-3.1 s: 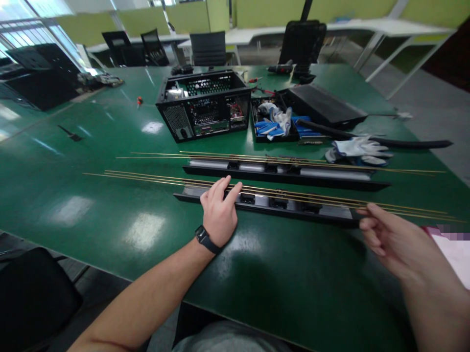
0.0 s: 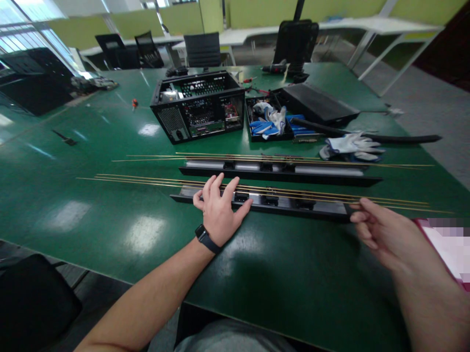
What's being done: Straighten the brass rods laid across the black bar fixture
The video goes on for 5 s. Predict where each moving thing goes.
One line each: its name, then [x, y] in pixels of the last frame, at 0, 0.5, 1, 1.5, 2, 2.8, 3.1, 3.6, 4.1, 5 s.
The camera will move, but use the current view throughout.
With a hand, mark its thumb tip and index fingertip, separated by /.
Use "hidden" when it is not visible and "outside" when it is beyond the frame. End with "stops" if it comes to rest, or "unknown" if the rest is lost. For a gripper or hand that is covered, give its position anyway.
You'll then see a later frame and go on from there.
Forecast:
left hand: [246, 197]/[238, 179] [268, 214]/[264, 195] [274, 211]/[271, 196] [280, 206]/[270, 209] [308, 207]/[305, 198] [314, 209]/[315, 191] [287, 205]/[289, 189] [258, 208]/[258, 202] [251, 210]/[248, 204] [253, 214]/[248, 205]
right hand: [357, 197]/[353, 205] [359, 199]/[356, 205] [361, 199]/[358, 206] [362, 198]/[361, 205] [364, 200]/[361, 206] [364, 200]/[359, 205] [363, 200]/[359, 205] [364, 200]/[363, 205] stops

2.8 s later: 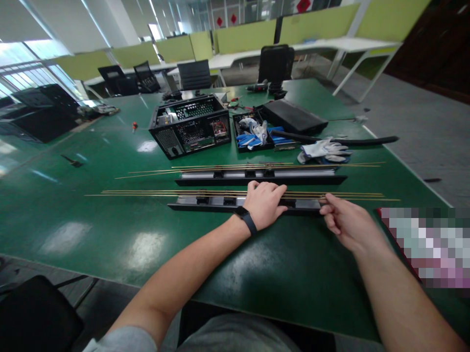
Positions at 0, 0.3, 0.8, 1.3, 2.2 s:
left hand: [286, 205]/[285, 191] [262, 203]/[262, 189] [240, 207]/[240, 203] [236, 210]/[232, 205] [239, 214]/[234, 207]

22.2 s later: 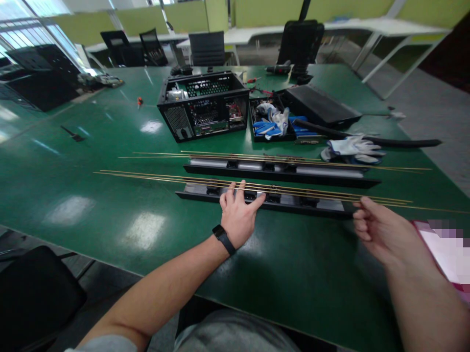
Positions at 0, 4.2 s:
right hand: [356, 200]/[358, 204] [428, 213]/[434, 213]

